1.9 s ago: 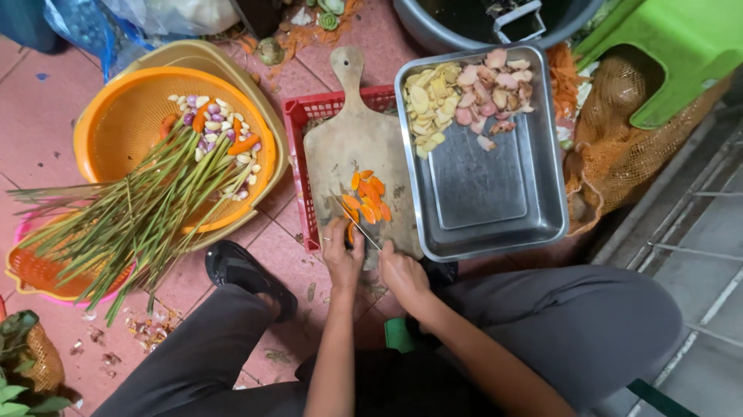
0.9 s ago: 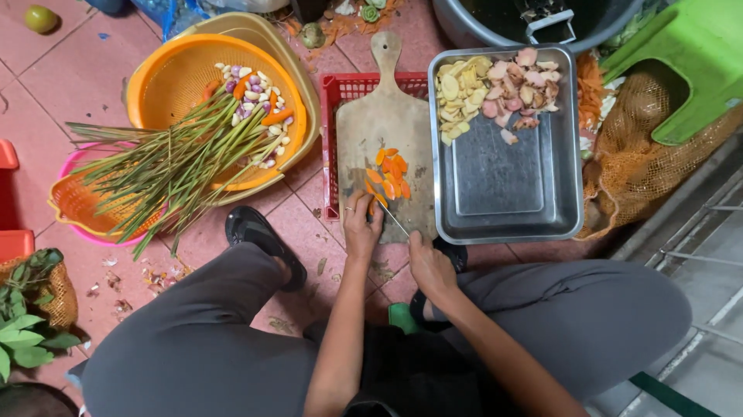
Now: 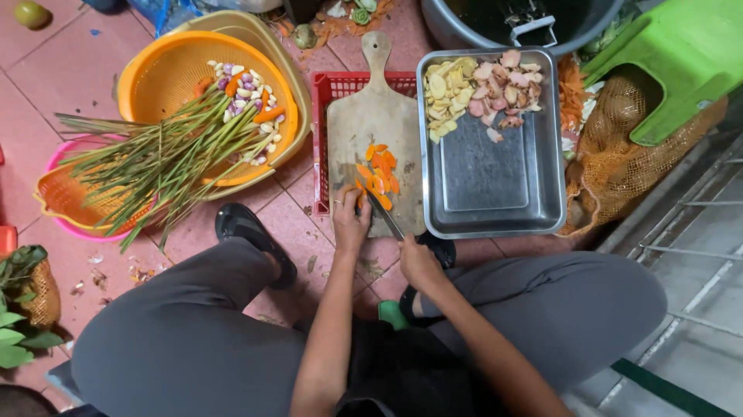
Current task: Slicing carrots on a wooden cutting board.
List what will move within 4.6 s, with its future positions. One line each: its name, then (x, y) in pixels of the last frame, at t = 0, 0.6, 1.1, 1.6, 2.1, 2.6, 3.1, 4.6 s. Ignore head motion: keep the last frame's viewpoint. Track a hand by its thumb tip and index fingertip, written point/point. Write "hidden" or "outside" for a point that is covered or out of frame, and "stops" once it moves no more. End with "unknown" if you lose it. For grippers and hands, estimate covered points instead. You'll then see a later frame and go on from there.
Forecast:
knife with yellow handle: (394, 227) (389, 221) (386, 209) (384, 223) (391, 229) (396, 215) (394, 225) (377, 205)
small orange carrot piece: (360, 200) (361, 192) (361, 190) (360, 193) (362, 195) (360, 195) (355, 185) (360, 177)
right hand: (403, 243)/(409, 244) (397, 236)/(404, 238) (392, 226)/(398, 227) (392, 237)/(398, 238) (401, 245)/(408, 247) (407, 237)/(415, 239) (403, 239)/(410, 241) (386, 222)/(392, 221)

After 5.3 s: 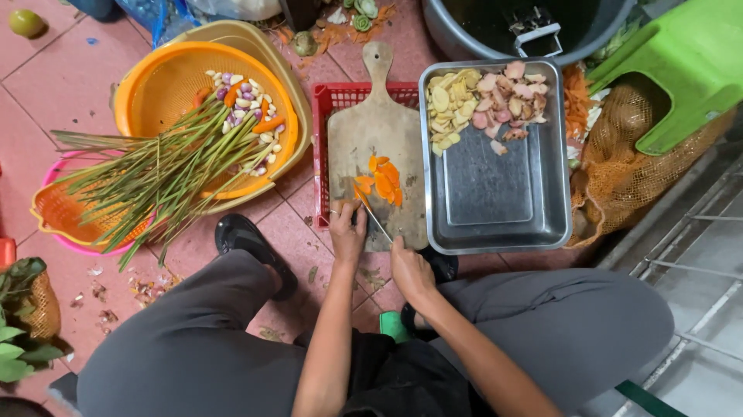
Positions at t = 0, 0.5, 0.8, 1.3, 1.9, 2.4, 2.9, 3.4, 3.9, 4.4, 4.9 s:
knife with yellow handle: (383, 231) (392, 234) (387, 235) (379, 228) (395, 226) (394, 237) (387, 222) (390, 236) (392, 231) (390, 231) (403, 221)
right hand: (393, 248)/(400, 249) (400, 248)/(405, 249) (396, 251)/(404, 252) (385, 244)/(392, 245) (400, 241)/(407, 244) (403, 257)/(409, 258) (396, 240)/(401, 241) (397, 252)/(405, 254) (400, 250)/(407, 252) (396, 249)/(403, 250) (407, 237)/(414, 239)

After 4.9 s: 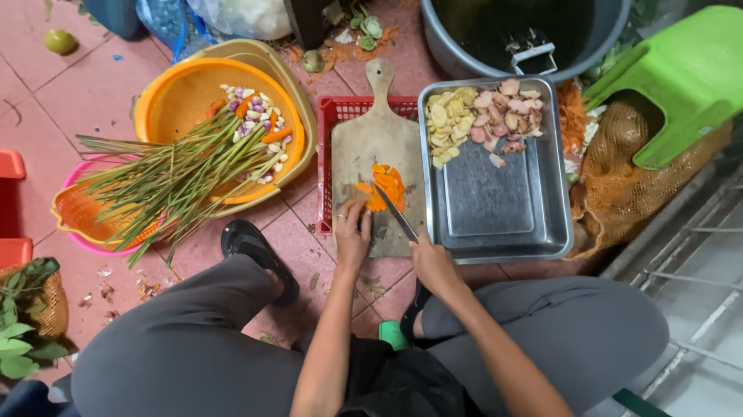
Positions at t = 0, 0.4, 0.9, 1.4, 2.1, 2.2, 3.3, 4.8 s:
knife with yellow handle: (406, 227) (452, 206) (473, 183) (684, 130) (684, 127) (682, 124) (650, 117) (655, 107)
pile of orange carrot slices: (388, 188) (392, 185) (391, 187) (388, 184) (463, 194) (470, 192) (452, 180) (452, 180)
small handful of carrot slices: hidden hidden hidden hidden (384, 195) (384, 195) (383, 189) (364, 199)
left hand: (367, 211)/(364, 202) (403, 208)/(382, 164) (406, 204)/(401, 181) (398, 179)/(395, 169) (466, 185)/(466, 166) (475, 187)/(471, 164) (383, 202)/(380, 178) (361, 197)/(357, 186)
right hand: (410, 243)/(417, 246) (447, 219)/(460, 204) (477, 204)/(480, 202) (654, 160)/(651, 160) (649, 158)/(642, 158) (646, 157)/(639, 155) (615, 151)/(620, 149) (620, 142)/(614, 143)

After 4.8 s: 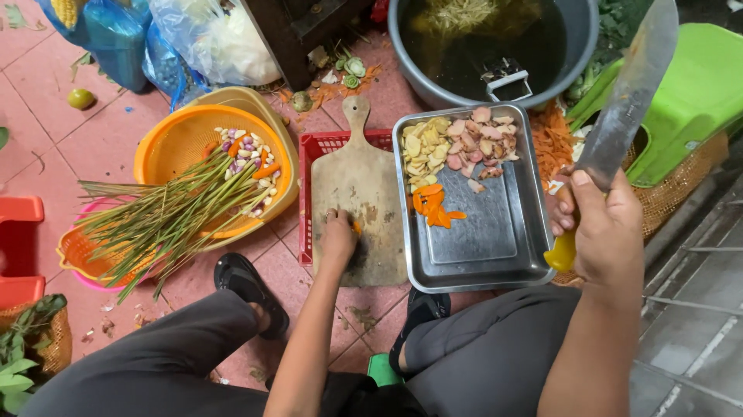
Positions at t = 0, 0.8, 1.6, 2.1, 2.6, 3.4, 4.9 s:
knife with yellow handle: (608, 139) (614, 136) hidden hidden hidden (384, 251) (380, 250)
small handful of carrot slices: (354, 228) (393, 205) hidden hidden hidden hidden hidden
small orange carrot piece: (234, 147) (234, 147) (234, 147) (242, 163) (269, 160) (362, 231) (356, 236)
left hand: (352, 226)/(348, 216) (397, 212)/(390, 201) (270, 160)/(268, 160) (238, 165)/(233, 162) (253, 160)/(245, 148) (357, 236)/(351, 228) (358, 241)/(349, 230)

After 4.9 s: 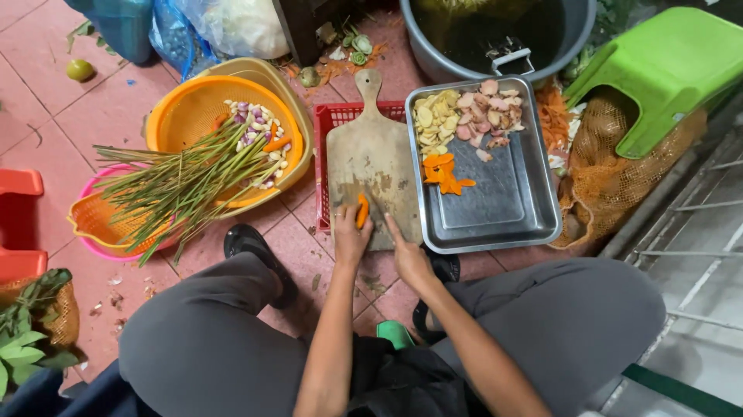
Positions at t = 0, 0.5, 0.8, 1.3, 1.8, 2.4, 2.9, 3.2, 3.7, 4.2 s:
knife with yellow handle: (387, 222) (385, 222) (388, 217) (385, 220) (388, 219) (379, 211) (378, 209) (382, 231) (373, 224) (373, 211)
left hand: (366, 213)/(358, 203) (364, 204)/(358, 203) (364, 206)/(357, 207) (366, 203)/(357, 205) (364, 203)/(354, 205) (362, 202)/(353, 205) (358, 210)/(352, 205) (363, 214)/(355, 212) (359, 214)/(352, 214) (347, 211)/(343, 214)
right hand: (400, 248)/(389, 214) (411, 258)/(392, 222) (409, 249)/(390, 215) (410, 256)/(391, 219) (411, 256)/(395, 221) (401, 241)/(381, 207) (398, 241)/(379, 206) (409, 265)/(388, 232) (397, 257)/(376, 221) (388, 234)/(378, 204)

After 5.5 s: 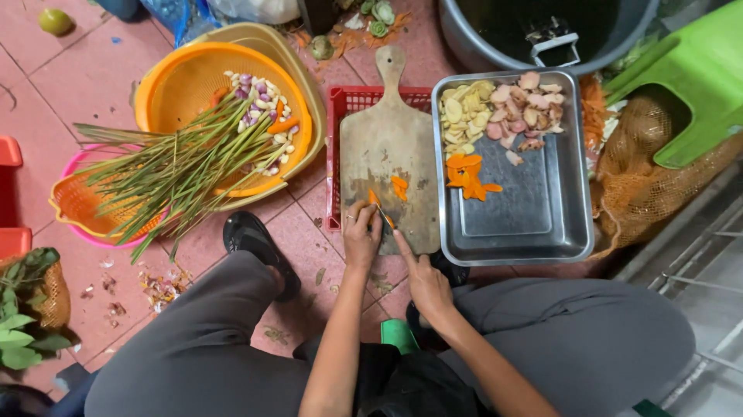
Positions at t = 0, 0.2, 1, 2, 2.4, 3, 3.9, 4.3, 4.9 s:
right hand: (418, 268)/(398, 234) (416, 265)/(398, 230) (415, 269)/(398, 234) (413, 261)/(409, 227) (411, 268)/(394, 232) (411, 261)/(396, 225) (410, 269)/(396, 236) (403, 260)/(388, 223) (411, 263)/(401, 228)

